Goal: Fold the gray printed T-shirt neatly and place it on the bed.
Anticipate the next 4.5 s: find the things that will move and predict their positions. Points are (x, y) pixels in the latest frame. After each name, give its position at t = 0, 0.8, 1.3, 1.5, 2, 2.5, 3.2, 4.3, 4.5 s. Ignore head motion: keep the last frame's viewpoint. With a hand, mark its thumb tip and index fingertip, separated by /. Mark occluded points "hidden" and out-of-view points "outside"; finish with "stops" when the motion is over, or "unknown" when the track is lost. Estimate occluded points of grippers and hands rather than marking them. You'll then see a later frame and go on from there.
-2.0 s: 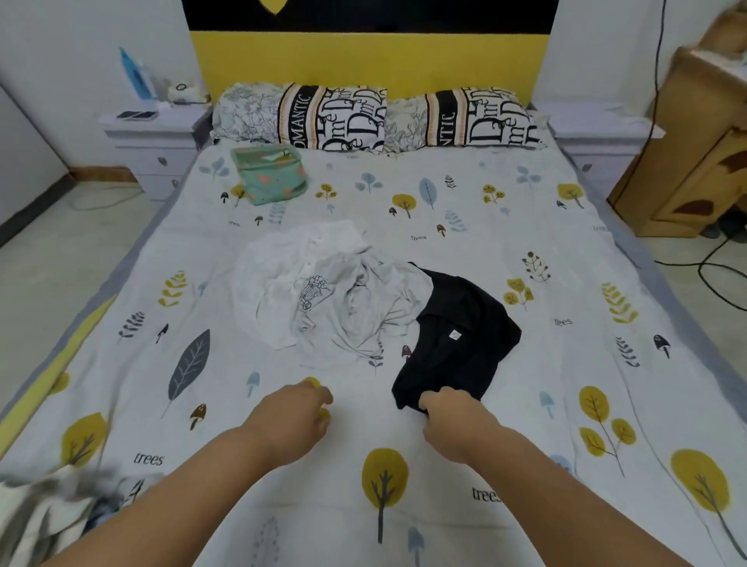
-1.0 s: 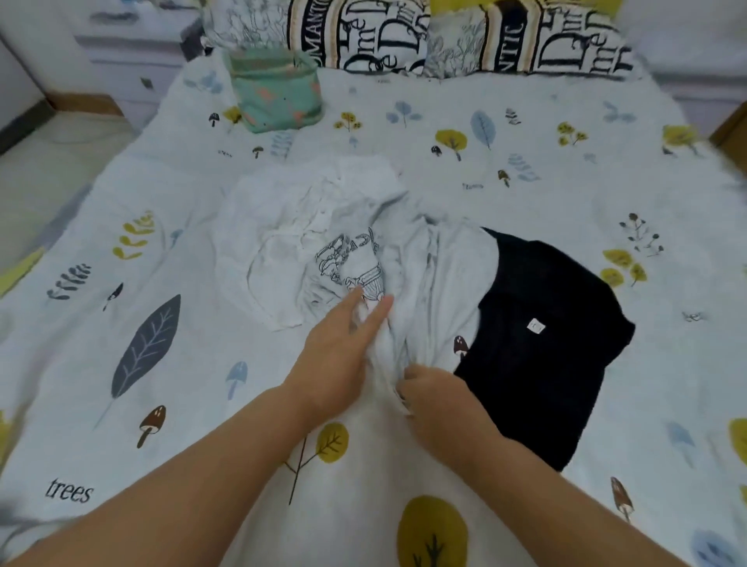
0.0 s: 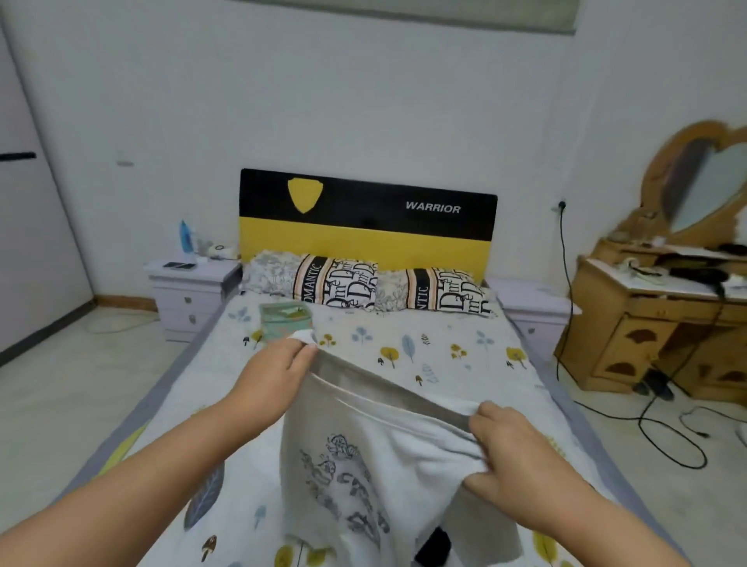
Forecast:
gray printed T-shirt: (379, 468) (366, 521) outside outside outside outside outside outside outside
left hand: (309, 342)/(316, 361) (266, 218)/(250, 226) (191, 300)/(162, 315) (165, 219)/(143, 238) (218, 279)/(188, 289) (185, 372)/(213, 363) (201, 385)/(179, 418) unknown
right hand: (454, 464)/(480, 457) (554, 376)/(469, 379) (625, 375)/(625, 452) (547, 455)/(578, 446) (587, 436)/(595, 435) (635, 463)/(622, 481) (603, 498)/outside unknown

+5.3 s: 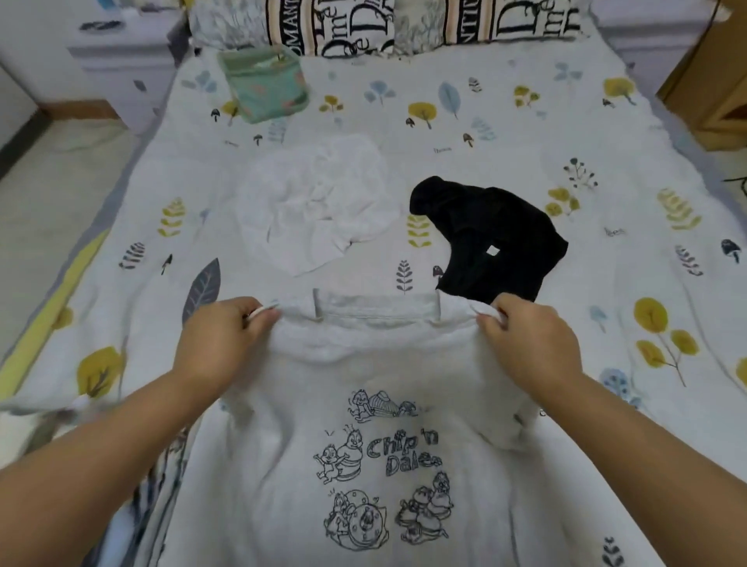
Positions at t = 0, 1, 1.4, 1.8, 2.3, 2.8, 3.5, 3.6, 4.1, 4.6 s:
gray printed T-shirt: (383, 450) (386, 427) (380, 435) (385, 444) (379, 448) (404, 425) (383, 436) (383, 436) (394, 432) (391, 438)
left hand: (273, 303)/(253, 331) (264, 342)/(242, 345) (225, 342)/(231, 348) (273, 359)/(257, 335) (413, 393)/(413, 365) (528, 327)/(530, 353) (393, 356)/(410, 346) (394, 342)/(402, 338) (479, 289)/(476, 294) (451, 314)/(460, 294)
right hand: (490, 305)/(496, 322) (501, 309)/(519, 298) (515, 327)/(523, 343) (519, 347)/(553, 327) (542, 360)/(556, 356) (506, 362)/(510, 353) (466, 427)/(475, 439) (472, 420)/(483, 437) (525, 371)/(528, 387) (506, 390)/(530, 370)

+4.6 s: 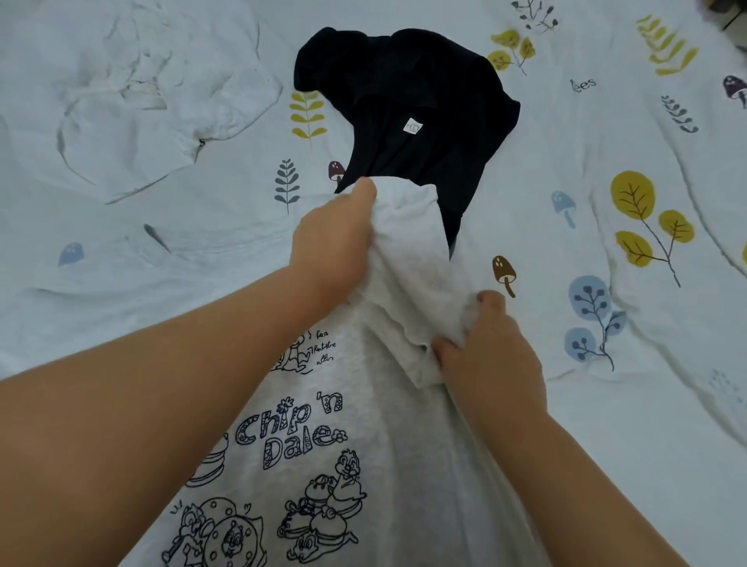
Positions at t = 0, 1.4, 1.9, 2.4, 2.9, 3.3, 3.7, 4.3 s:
gray printed T-shirt: (274, 427) (164, 482) (239, 452) (236, 451) (186, 458) (246, 448) (235, 497) outside
left hand: (353, 227)/(365, 193) outside (61, 431)/(50, 406) (49, 435)/(32, 462) outside (97, 448)/(52, 394) (43, 461)/(71, 432) outside
right hand: (440, 329)/(474, 295) (113, 371)/(112, 366) (129, 378)/(161, 340) (156, 305)/(178, 280) (30, 265)/(45, 263) (112, 382)/(106, 327) (168, 435)/(160, 403) outside

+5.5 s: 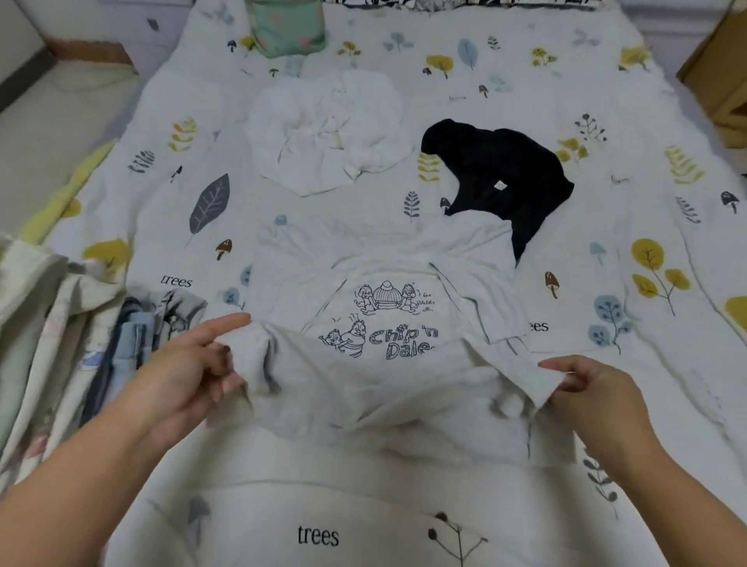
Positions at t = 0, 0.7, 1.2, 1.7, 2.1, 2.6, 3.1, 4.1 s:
gray printed T-shirt: (385, 357) (386, 299) (386, 306) (383, 307) (395, 357) (393, 381) (384, 376) (388, 374)
left hand: (222, 372)/(250, 323) (240, 236)/(238, 255) (215, 237)/(212, 247) (247, 330)/(228, 329) (215, 389)/(209, 394) (264, 336)/(276, 307) (280, 268)/(262, 245) (360, 398)/(354, 358)
right hand: (547, 391)/(533, 373) (551, 218)/(548, 237) (540, 239)/(541, 241) (497, 342)/(521, 325) (565, 403)/(575, 390) (467, 306)/(479, 270) (430, 277)/(439, 244) (528, 405)/(532, 400)

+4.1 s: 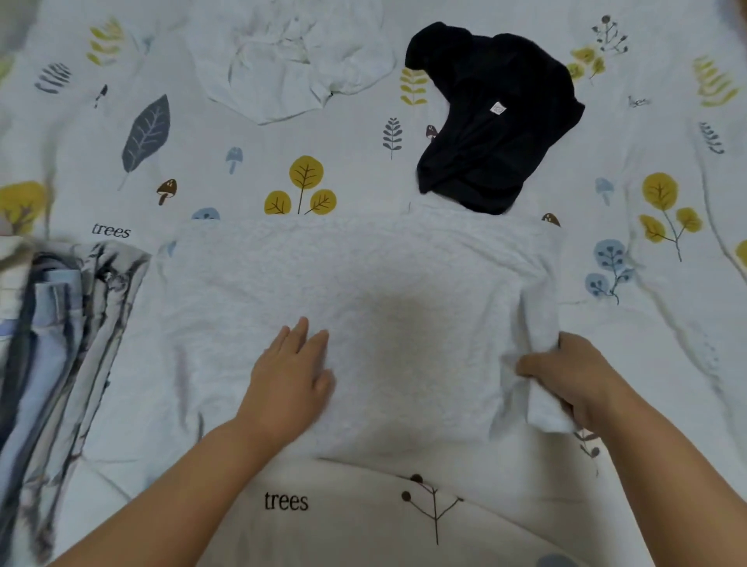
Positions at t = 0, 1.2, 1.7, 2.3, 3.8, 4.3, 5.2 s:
gray printed T-shirt: (362, 333) (252, 345) (240, 342) (241, 347) (257, 263) (258, 265) hidden
left hand: (329, 362)/(324, 317) (267, 294)/(258, 276) (217, 354)/(158, 322) (234, 386)/(224, 331) (234, 267)/(220, 231) (229, 265)/(192, 226) outside
right hand: (515, 366)/(520, 360) (316, 373)/(294, 354) (333, 357)/(365, 324) (337, 380)/(372, 341) (317, 269)/(330, 230) (325, 257)/(351, 239) (41, 105)/outside

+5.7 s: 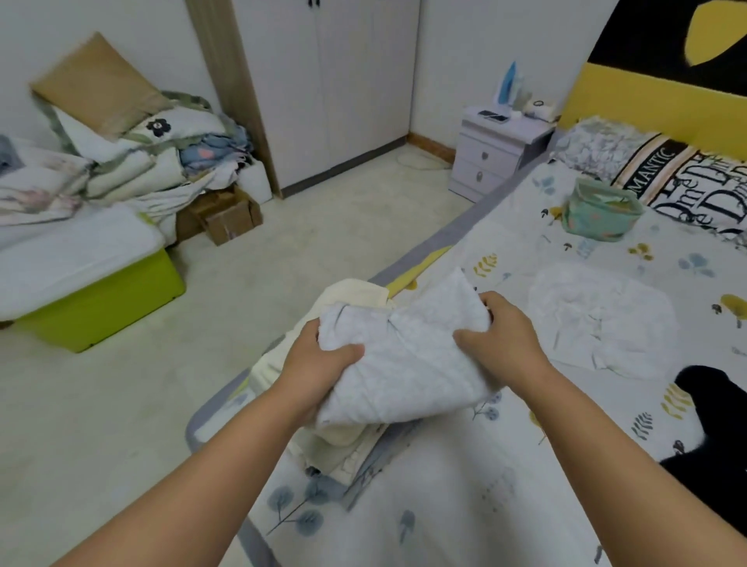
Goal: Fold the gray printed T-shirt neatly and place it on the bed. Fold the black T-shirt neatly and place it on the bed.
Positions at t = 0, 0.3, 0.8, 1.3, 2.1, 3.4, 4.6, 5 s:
gray printed T-shirt: (406, 357) (339, 318) (312, 326) (327, 328) (347, 340) hidden hidden hidden
black T-shirt: (714, 456) (714, 456) (714, 456) (714, 456) (714, 456) (714, 456) outside outside
left hand: (365, 342)/(343, 316) (317, 326)/(284, 315) (310, 337)/(252, 320) (330, 347)/(319, 343) (522, 396)/(517, 366) (665, 490)/(693, 467) outside unknown
right hand: (457, 328)/(462, 304) (383, 287)/(380, 269) (361, 293)/(379, 268) (344, 323)/(359, 315) (583, 434)/(574, 405) (715, 510)/(714, 473) outside unknown

